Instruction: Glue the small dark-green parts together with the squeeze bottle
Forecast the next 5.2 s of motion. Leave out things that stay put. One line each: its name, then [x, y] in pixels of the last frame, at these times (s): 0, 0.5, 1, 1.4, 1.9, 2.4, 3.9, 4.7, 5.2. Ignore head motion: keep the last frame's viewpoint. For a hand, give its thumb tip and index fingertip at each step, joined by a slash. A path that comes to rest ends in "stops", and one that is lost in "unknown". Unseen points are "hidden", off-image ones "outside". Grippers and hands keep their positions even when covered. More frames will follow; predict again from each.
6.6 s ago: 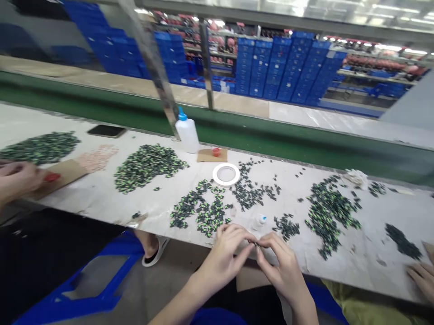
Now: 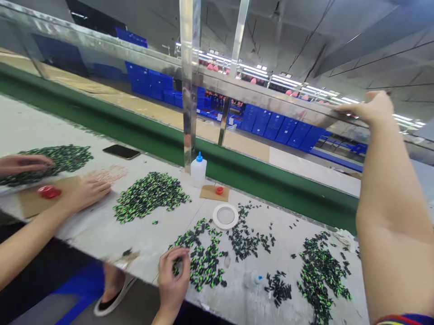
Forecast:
small clear glue bottle with blue tip: [252, 281] [252, 281] [248, 278] [254, 288] [285, 315] [273, 311] [274, 308] [278, 309] [247, 273]
left hand: [186, 255]/[187, 255] [189, 242]/[191, 241] [216, 236]/[215, 240] [220, 247]/[221, 248] [242, 291]/[245, 293] [243, 292]/[243, 296] [242, 292]/[242, 297] [242, 292]/[242, 298] [234, 295]/[236, 295]
right hand: [339, 104]/[371, 97] [339, 266]/[353, 253] [238, 286]/[248, 266] [245, 289]/[249, 272] [278, 317]/[286, 315] [273, 306]/[272, 310] [271, 303]/[269, 307] [277, 304]/[275, 309] [238, 275]/[253, 266]

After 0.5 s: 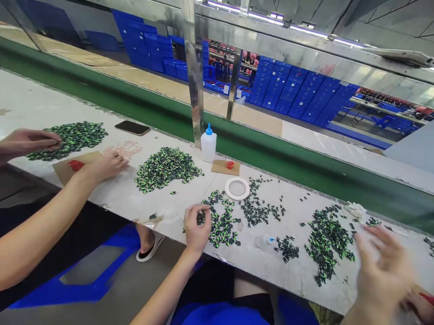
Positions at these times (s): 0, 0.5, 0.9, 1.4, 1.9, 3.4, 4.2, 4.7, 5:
small clear glue bottle with blue tip: [264, 242] [261, 241] [266, 248] [295, 269] [284, 266] [285, 264] [288, 265] [260, 236] [263, 236]
left hand: [207, 209]/[209, 208] [231, 206]/[229, 209] [235, 215]/[236, 216] [255, 250]/[258, 251] [256, 250]/[257, 253] [256, 250]/[256, 254] [256, 250]/[256, 254] [249, 252]/[250, 252] [249, 251]/[251, 254]
right hand: [357, 234]/[375, 223] [252, 245]/[260, 231] [258, 248]/[262, 235] [288, 270]/[295, 270] [284, 262]/[282, 265] [282, 260]/[280, 263] [288, 261]/[285, 265] [252, 238]/[265, 231] [277, 251]/[275, 248]

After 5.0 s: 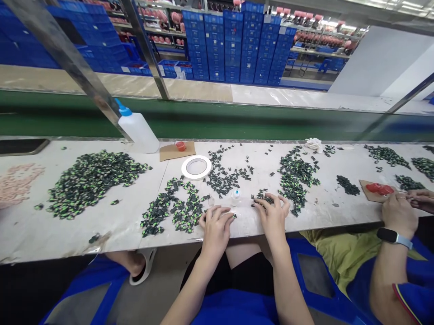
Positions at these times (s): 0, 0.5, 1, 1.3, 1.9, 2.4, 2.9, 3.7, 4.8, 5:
small clear glue bottle with blue tip: [235, 195] [235, 195] [235, 195] [235, 195] [235, 195] [235, 195] [235, 195] [264, 206] [254, 209] [254, 209]
small dark-green part: [235, 216] [236, 212] [236, 213] [236, 218] [238, 222] [256, 214] hidden hidden hidden hidden
tiny dark plastic piece: hidden hidden [239, 213] [239, 217] [239, 222] [257, 214] hidden hidden hidden hidden
left hand: [230, 215]/[234, 217] [231, 214]/[234, 213] [229, 215]/[236, 214] [229, 217]/[236, 218] [234, 224]/[238, 223] [234, 223]/[233, 217] [201, 209]/[213, 206] [228, 216]/[231, 213] stops
right hand: [257, 203]/[254, 202] [252, 205]/[252, 206] [239, 216]/[235, 213] [239, 221]/[237, 212] [238, 225]/[242, 216] [258, 216]/[258, 215] [240, 205]/[252, 188] [263, 206]/[265, 207] [252, 206]/[253, 215] [252, 206]/[253, 214]

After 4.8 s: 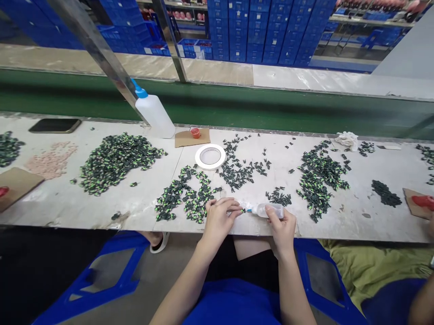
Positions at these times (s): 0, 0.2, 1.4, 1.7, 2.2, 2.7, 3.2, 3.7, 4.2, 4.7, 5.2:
small clear glue bottle with blue tip: [269, 210] [268, 210] [273, 201] [258, 190] [252, 188] stops
small dark-green part: [243, 210] [243, 211] [245, 211] [245, 211] [212, 207] [214, 210] [226, 208] [238, 209] [239, 211] [240, 213] [242, 217]
tiny dark plastic piece: hidden hidden hidden hidden hidden hidden [241, 201] [241, 209] [241, 211] [242, 213] [243, 217]
left hand: [239, 211]/[240, 209] [239, 211]/[240, 210] [241, 213]/[244, 209] [244, 214]/[245, 214] [206, 208]/[210, 207] [209, 214]/[211, 213] [219, 209]/[224, 207] [231, 210]/[236, 209] [234, 213]/[238, 211] [238, 216]/[241, 214] [233, 217]/[241, 218]
right hand: [267, 207]/[267, 216] [267, 207]/[267, 215] [266, 206]/[276, 199] [246, 192]/[259, 182] [229, 195]/[235, 191] [230, 187]/[233, 190] [238, 206]/[243, 206] [241, 211]/[239, 208] [241, 214]/[240, 209] [243, 217]/[245, 207] [243, 220]/[246, 208]

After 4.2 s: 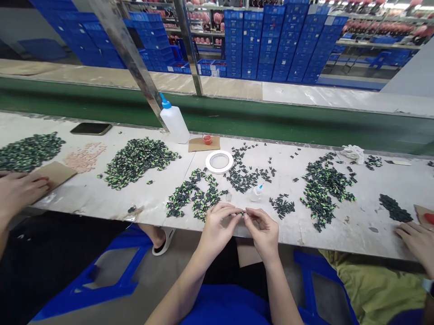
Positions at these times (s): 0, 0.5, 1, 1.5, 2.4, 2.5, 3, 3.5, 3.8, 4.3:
small clear glue bottle with blue tip: [257, 192] [257, 192] [257, 192] [257, 192] [257, 192] [257, 192] [274, 201] [282, 214] [277, 212] [275, 212]
small dark-green part: [243, 213] [243, 216] [245, 219] [253, 222] hidden hidden hidden hidden hidden hidden
tiny dark plastic piece: [245, 213] [245, 216] [247, 219] [255, 222] hidden hidden hidden hidden hidden hidden
left hand: [238, 214]/[242, 213] [242, 218]/[244, 216] [237, 219]/[244, 220] [246, 224]/[252, 220] [219, 192]/[221, 191] [224, 192]/[227, 191] [247, 203]/[252, 205] [248, 213]/[252, 207] stops
right hand: [245, 216]/[244, 211] [247, 219]/[249, 210] [246, 223]/[250, 211] [254, 225]/[259, 214] [293, 201]/[303, 195] [268, 201]/[281, 189] [262, 207]/[271, 204] [280, 209]/[280, 215] [274, 207]/[274, 214] [273, 207]/[272, 212]

